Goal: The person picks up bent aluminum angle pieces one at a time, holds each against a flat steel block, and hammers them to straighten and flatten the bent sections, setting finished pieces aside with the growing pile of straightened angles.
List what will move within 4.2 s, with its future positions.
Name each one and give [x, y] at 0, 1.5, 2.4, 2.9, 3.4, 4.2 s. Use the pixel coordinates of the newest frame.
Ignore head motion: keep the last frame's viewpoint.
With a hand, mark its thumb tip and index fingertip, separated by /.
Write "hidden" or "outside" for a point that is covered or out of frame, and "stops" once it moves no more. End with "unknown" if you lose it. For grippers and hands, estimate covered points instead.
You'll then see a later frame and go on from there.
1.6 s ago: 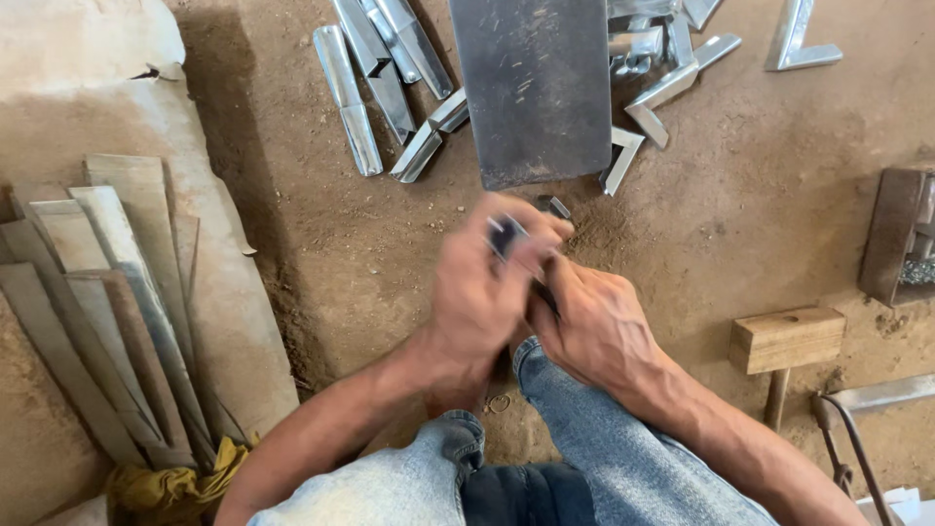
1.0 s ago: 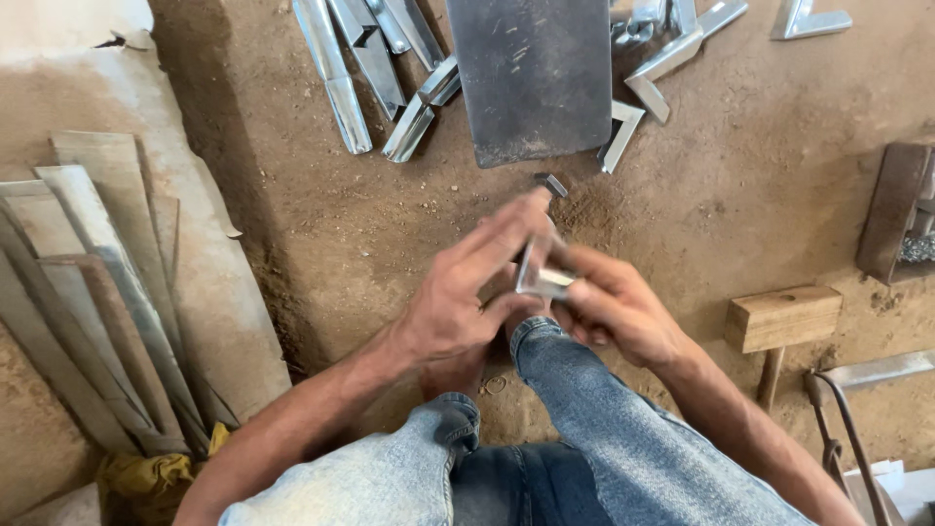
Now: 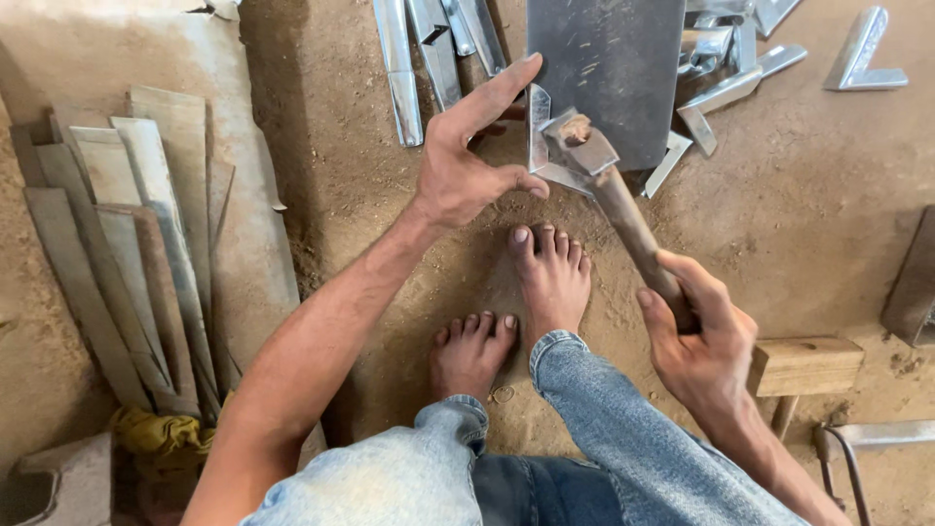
wooden-handled metal hammer: [621, 212] [639, 213] [679, 178] [668, 170] [649, 120] [702, 206]
shiny aluminum angle piece: [541, 158] [551, 148] [570, 144] [557, 137] [565, 120] [562, 105]
left hand: [549, 191]/[536, 64] [556, 196]/[545, 65] [579, 196]/[604, 200] [576, 176]/[560, 159] [562, 161]/[556, 153] [573, 144]/[560, 108]
right hand: [644, 294]/[674, 258] [670, 288]/[696, 252] [680, 275]/[726, 226] [674, 270]/[716, 221] [651, 215]/[688, 166] [679, 266]/[733, 236]

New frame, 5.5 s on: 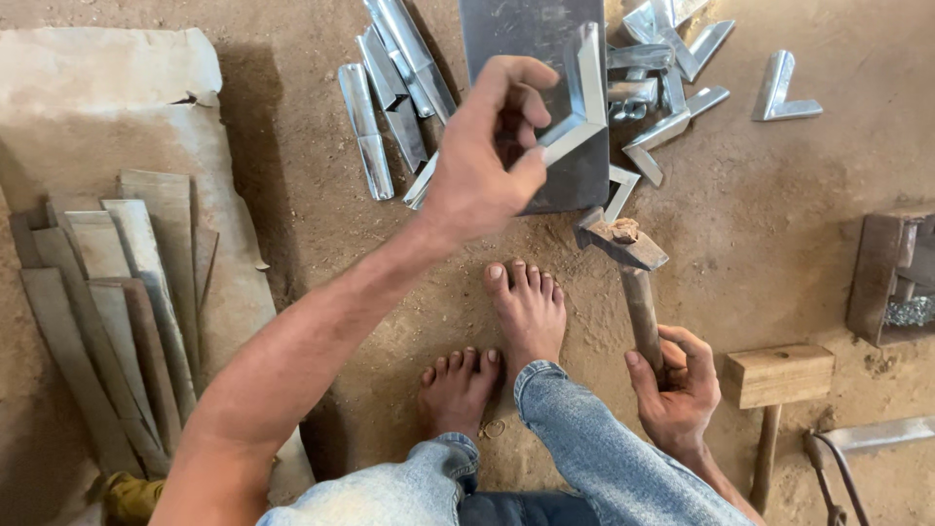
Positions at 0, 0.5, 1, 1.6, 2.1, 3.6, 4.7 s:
wooden-handled metal hammer: [637, 292] [639, 298] [663, 293] [685, 261] [728, 241] [648, 230] [647, 214]
shiny aluminum angle piece: [584, 114] [583, 125] [514, 151] [543, 238] [517, 153] [519, 154] [518, 160]
left hand: [534, 154]/[546, 97] [540, 219]/[609, 75] [541, 253]/[515, 104] [561, 295]/[545, 197] [539, 250]/[515, 106] [512, 239]/[518, 69] [528, 240]/[523, 60]
right hand: [635, 355]/[665, 328] [638, 360]/[667, 332] [655, 356]/[689, 326] [739, 372]/[763, 300] [749, 343]/[790, 278] [673, 284]/[687, 265] [657, 271]/[690, 235]

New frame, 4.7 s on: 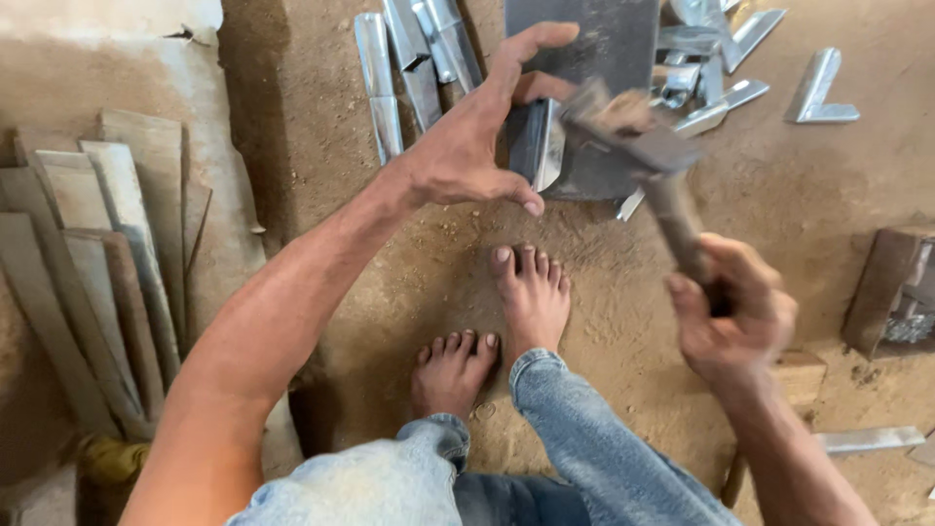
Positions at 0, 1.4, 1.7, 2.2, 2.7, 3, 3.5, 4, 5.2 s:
wooden-handled metal hammer: [669, 207] [618, 264] [599, 242] [677, 251] [621, 236] [629, 295] [558, 291] [562, 290] [595, 294]
shiny aluminum angle piece: [545, 139] [510, 158] [505, 176] [496, 227] [504, 183] [447, 193] [524, 174] [734, 61] hidden
shiny aluminum angle piece: [456, 138] [456, 138] [456, 138] [456, 138] [456, 138] [456, 138] [456, 138] [459, 139] [560, 288]
left hand: [545, 225]/[564, 27] [525, 203]/[493, 124] [538, 208]/[506, 104] [514, 248]/[519, 201] [551, 207]/[520, 102] [421, 171]/[455, 143] [494, 162]/[526, 129] [446, 161]/[435, 115] [569, 351]/[569, 230]
right hand: [672, 267]/[712, 233] [660, 340]/[683, 300] [642, 312]/[652, 272] [700, 336]/[733, 296] [658, 319]/[672, 274] [644, 354]/[672, 326] [592, 344]/[596, 320] [584, 336]/[581, 315] [538, 317]/[544, 291]

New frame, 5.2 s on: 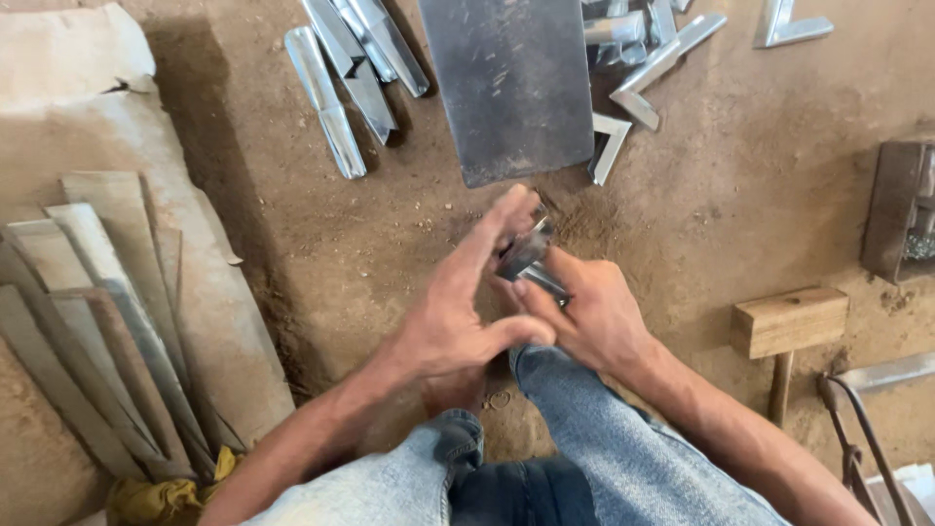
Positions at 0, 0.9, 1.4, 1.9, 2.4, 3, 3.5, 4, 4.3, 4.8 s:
wooden-handled metal hammer: [562, 263] [610, 291] [564, 233] [567, 229] [695, 185] [689, 207] [706, 179] [596, 128] [595, 122] [654, 175]
shiny aluminum angle piece: [529, 263] [473, 174] [458, 159] [461, 153] [493, 49] [512, 194] [473, 104] [479, 112] stops
left hand: [547, 324]/[525, 202] [498, 200]/[446, 94] [498, 194]/[450, 91] [500, 193]/[453, 91] [535, 109]/outside [536, 257]/[519, 159] [519, 220]/outside [524, 208]/outside [523, 209]/outside [508, 210]/[474, 3]
right hand: [522, 294]/[526, 268] [632, 346]/[647, 313] [617, 286]/[628, 251] [625, 284]/[634, 250] [695, 279]/[747, 241] [761, 310]/[785, 243] [751, 276]/[792, 218] [657, 214]/[674, 161] [655, 210]/[670, 162] [677, 214]/[696, 201]

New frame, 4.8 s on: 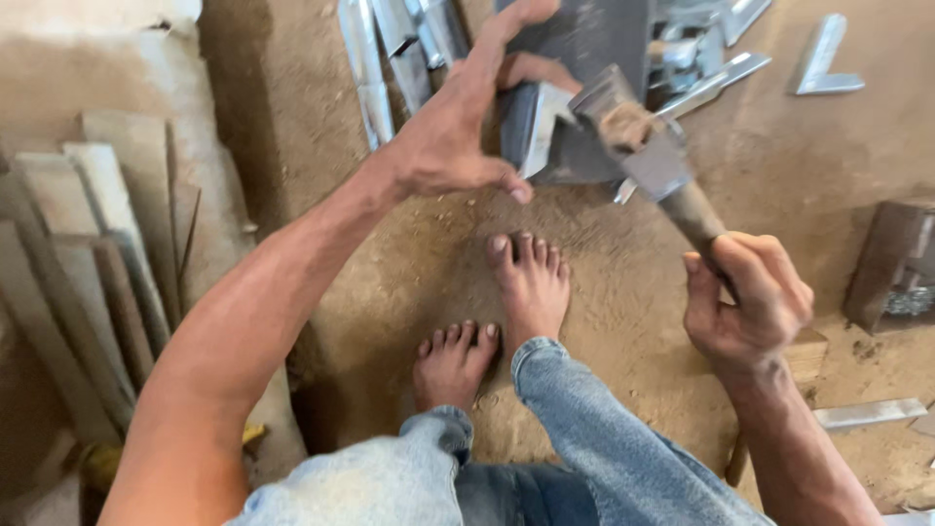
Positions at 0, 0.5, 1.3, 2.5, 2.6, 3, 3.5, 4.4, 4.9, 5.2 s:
wooden-handled metal hammer: [684, 205] [743, 255] [681, 190] [638, 242] [605, 272] [583, 230] [635, 250] [615, 284] [568, 282] [570, 273]
shiny aluminum angle piece: [542, 117] [556, 111] [540, 122] [512, 184] [510, 157] [503, 159] [505, 164] [431, 186] [678, 58] hidden
shiny aluminum angle piece: [367, 77] [367, 77] [367, 77] [367, 77] [367, 77] [367, 77] [367, 77] [367, 77] [367, 77] [343, 93]
left hand: [536, 217]/[542, 8] [620, 147]/outside [542, 215]/[541, 31] [536, 199]/[508, 138] [537, 180]/[502, 108] [547, 189]/[507, 85] [534, 194]/[507, 121] [397, 157]/[433, 139] [442, 90]/[312, 10] [344, 124]/[268, 81]
right hand: [692, 243]/[714, 234] [725, 298]/[750, 295] [686, 259]/[726, 231] [669, 318]/[693, 275] [652, 320]/[660, 289] [640, 293]/[642, 259] [669, 320]/[686, 282] [645, 340]/[661, 313] [612, 323]/[613, 303] [588, 324]/[590, 286]

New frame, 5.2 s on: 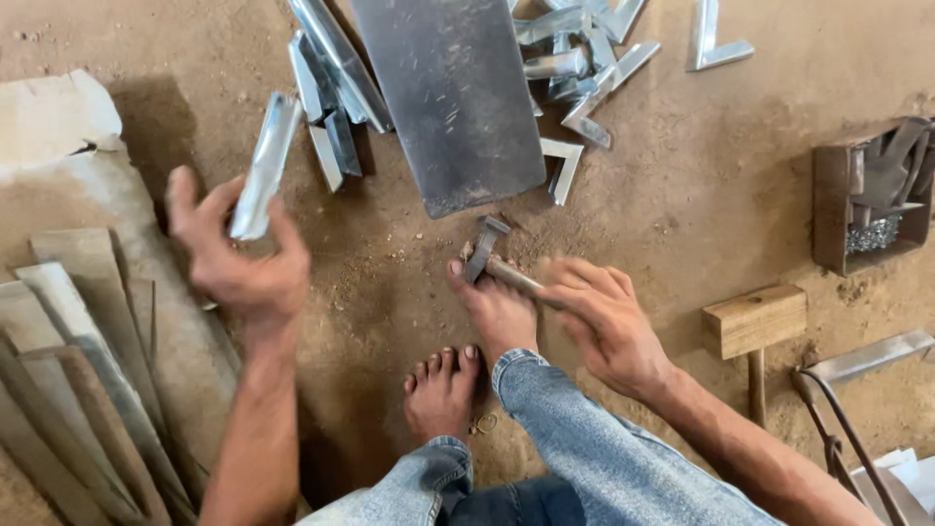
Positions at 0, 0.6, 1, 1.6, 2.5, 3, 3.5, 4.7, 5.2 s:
wooden-handled metal hammer: [523, 282] [528, 289] [528, 289] [528, 289] [518, 245] [501, 259] [617, 249] [612, 205] [539, 154]
shiny aluminum angle piece: [266, 167] [476, 284] [510, 298] [513, 318] [431, 195] [433, 188] [418, 188] [460, 136] [459, 141]
left hand: [278, 193]/[190, 173] [449, 256]/[478, 235] [535, 294]/[521, 253] [519, 354]/[504, 262] [478, 228]/[405, 122] [466, 219]/[405, 117] [462, 208]/[394, 110] [487, 245]/[440, 80] [479, 239]/[438, 42]
right hand: [554, 327]/[545, 291] [494, 318]/[505, 268] [502, 321]/[512, 312] [527, 348]/[509, 331] [591, 303]/[596, 260] [587, 306]/[583, 269] [629, 300]/[655, 246] [686, 294]/[708, 224] [608, 226]/[621, 169]

